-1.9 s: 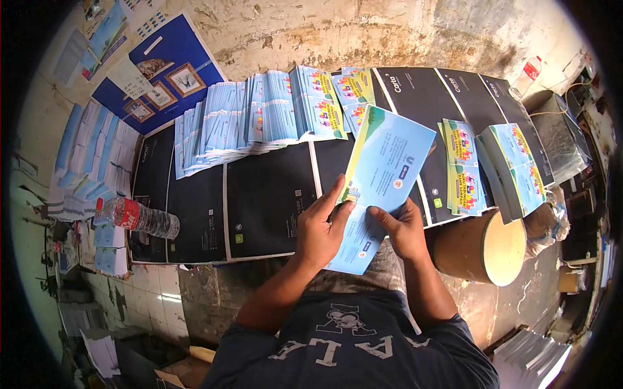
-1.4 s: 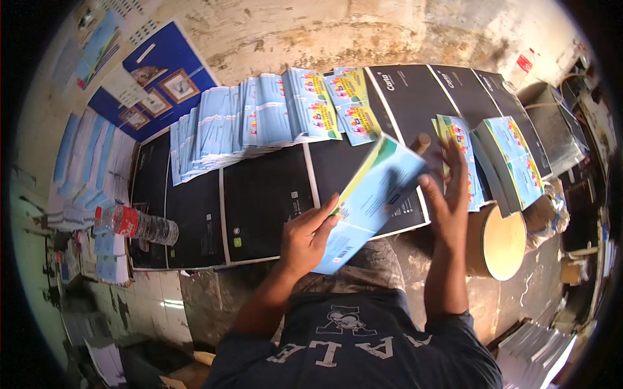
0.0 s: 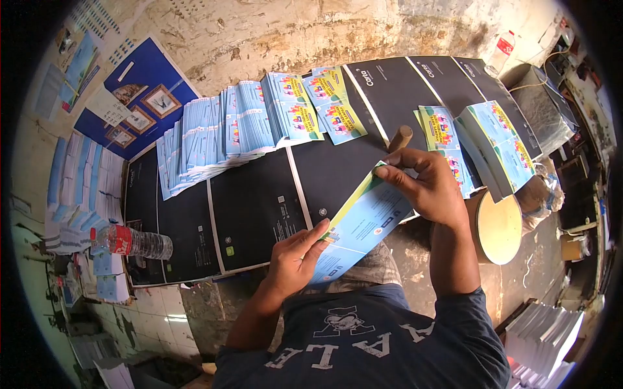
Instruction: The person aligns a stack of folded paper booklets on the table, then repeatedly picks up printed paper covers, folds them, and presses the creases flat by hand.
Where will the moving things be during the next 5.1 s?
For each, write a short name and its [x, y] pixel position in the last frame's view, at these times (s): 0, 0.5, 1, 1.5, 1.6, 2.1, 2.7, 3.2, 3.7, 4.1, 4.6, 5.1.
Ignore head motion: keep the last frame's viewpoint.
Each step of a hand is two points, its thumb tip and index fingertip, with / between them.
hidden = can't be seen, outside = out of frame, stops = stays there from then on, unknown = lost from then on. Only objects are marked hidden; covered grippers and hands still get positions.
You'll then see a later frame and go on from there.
blue and yellow printed paper cover: [362, 224] [363, 223] [367, 223] [368, 222] [361, 218] [331, 182] [339, 199] [342, 185] stops
left hand: [325, 242]/[328, 218] [327, 243]/[329, 219] [331, 247]/[332, 221] [332, 249]/[331, 224] [326, 248]/[323, 223] [260, 242]/[259, 234] [303, 245]/[305, 247] [315, 231]/[320, 235] [315, 231]/[319, 235] [319, 205]/[314, 184] [318, 214]/[327, 172] [318, 216]/[328, 170]
right hand: [379, 172]/[383, 169] [379, 172]/[384, 169] [383, 168]/[385, 168] [385, 161]/[389, 159] [386, 142]/[385, 142] [386, 85]/[385, 94] [342, 134]/[348, 135] [338, 129]/[343, 124] [329, 189]/[342, 141] [327, 191]/[341, 141] [329, 185]/[340, 144] [339, 169]/[353, 141]

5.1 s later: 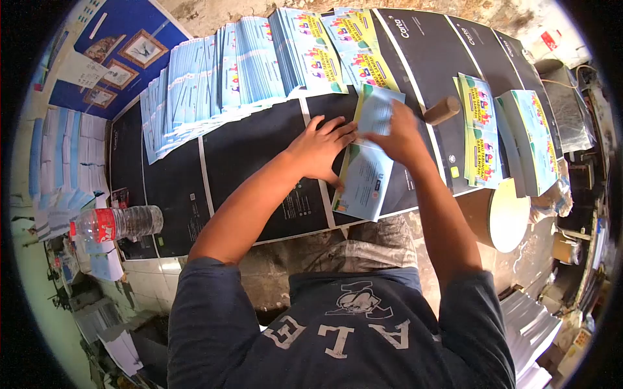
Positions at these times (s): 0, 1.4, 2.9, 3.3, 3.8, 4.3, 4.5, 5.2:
blue and yellow printed paper cover: [370, 154] [372, 148] [368, 137] [367, 137] [361, 166] [362, 170] [342, 175] [228, 58]
left hand: [338, 189]/[354, 133] [337, 188]/[352, 132] [337, 179]/[358, 127] [335, 181]/[355, 124] [332, 214]/[351, 157] [380, 236]/[368, 195] [345, 236]/[340, 207] [220, 87]/[209, 70]
right hand: [368, 134]/[389, 103] [362, 186]/[369, 175] [391, 158]/[409, 137] [385, 209]/[401, 174] [387, 137]/[397, 138] [379, 99]/[387, 84] [353, 87]/[359, 63] [343, 59]/[350, 47]

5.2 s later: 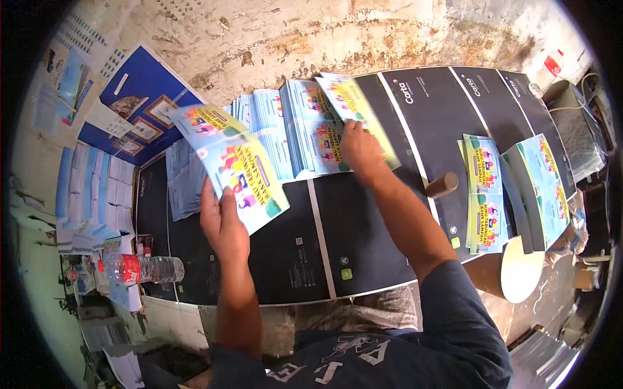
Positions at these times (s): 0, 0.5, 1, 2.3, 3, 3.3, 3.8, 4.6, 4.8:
blue and yellow printed paper cover: [232, 163] [346, 120] stops
blue and yellow printed paper cover: [485, 193] [485, 193] [499, 297] [382, 273] [384, 282] [384, 285] [373, 280] [373, 243] [373, 246]
folded blue and yellow cover: [357, 117] [353, 167] stops
left hand: [227, 188]/[218, 169] [322, 143]/[321, 126] [422, 276]/[433, 244] [348, 303]/[355, 285] [351, 311]/[356, 291] [352, 312]/[357, 292] [350, 295]/[348, 272] [354, 240]/[351, 227] [354, 241]/[355, 227]
right hand: [347, 139]/[353, 124] [441, 235]/[453, 211] [514, 323]/[520, 310] [415, 260]/[417, 236] [417, 254]/[419, 247] [419, 254]/[420, 246] [397, 229]/[402, 222] [372, 186]/[380, 178] [370, 190]/[381, 179]

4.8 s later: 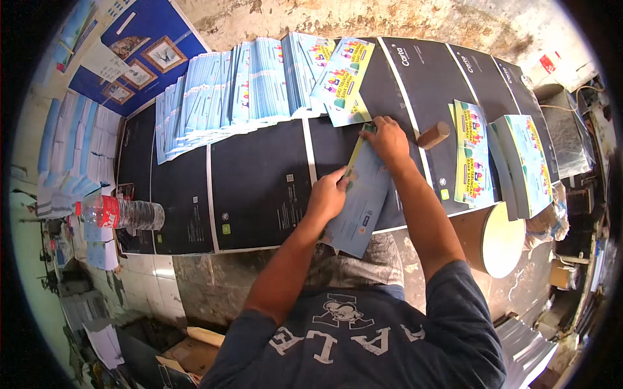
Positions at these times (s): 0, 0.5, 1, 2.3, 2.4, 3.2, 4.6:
blue and yellow printed paper cover: [361, 194] [362, 193] [362, 192] [361, 197] [365, 197] [365, 195] [370, 176]
left hand: [348, 178]/[348, 166] [343, 184]/[337, 180] [340, 202]/[335, 191] [332, 214]/[339, 199] [331, 212]/[339, 198] [332, 213]/[338, 199] [345, 191]/[348, 179]
right hand: [365, 133]/[375, 124] [357, 152]/[377, 128] [356, 155]/[376, 129] [377, 147]/[393, 130] [381, 145]/[389, 133] [376, 136]/[383, 137] [373, 124]/[385, 118]

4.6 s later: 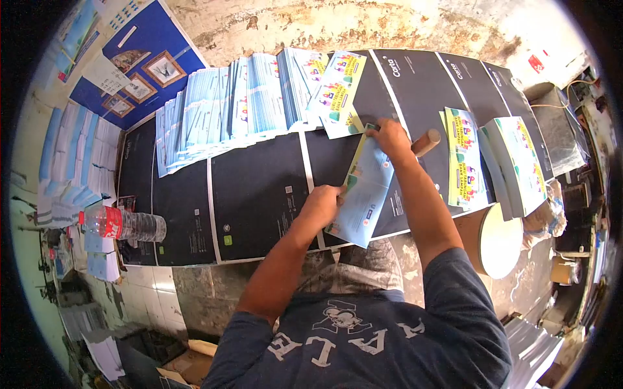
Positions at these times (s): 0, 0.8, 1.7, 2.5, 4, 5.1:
blue and yellow printed paper cover: [365, 185] [363, 189] [368, 184] [372, 184] [364, 175] [341, 70]
left hand: [342, 200]/[345, 188] [341, 208]/[342, 190] [336, 219]/[359, 173] [337, 219]/[359, 174] [334, 215]/[344, 166] [280, 102]/[273, 93]
right hand: [367, 135]/[378, 128] [356, 160]/[377, 139] [387, 182]/[400, 170] [401, 154]/[410, 166] [372, 176]/[380, 148] [456, 218]/[475, 181]

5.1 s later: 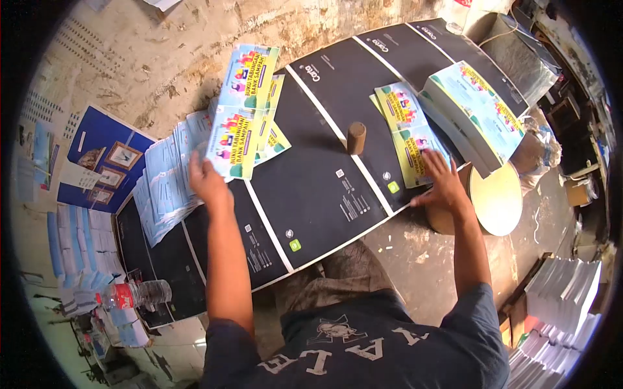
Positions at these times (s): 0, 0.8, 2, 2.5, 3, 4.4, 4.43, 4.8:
blue and yellow printed paper cover: [241, 110] [264, 129] stops
blue and yellow printed paper cover: [413, 131] [356, 212] [322, 248] [320, 249] [314, 225] [317, 204] stops
left hand: [206, 160]/[201, 153] [337, 238]/[320, 198] [286, 269]/[282, 249] [286, 272]/[283, 250] [289, 267]/[283, 250] [292, 233]/[286, 226] [292, 233]/[286, 227] [289, 222]/[280, 208]
right hand: [418, 200]/[425, 154] [399, 195]/[418, 146] [318, 219]/[327, 206] [316, 215]/[327, 204] [309, 170]/[316, 162] [298, 190]/[301, 146] stops

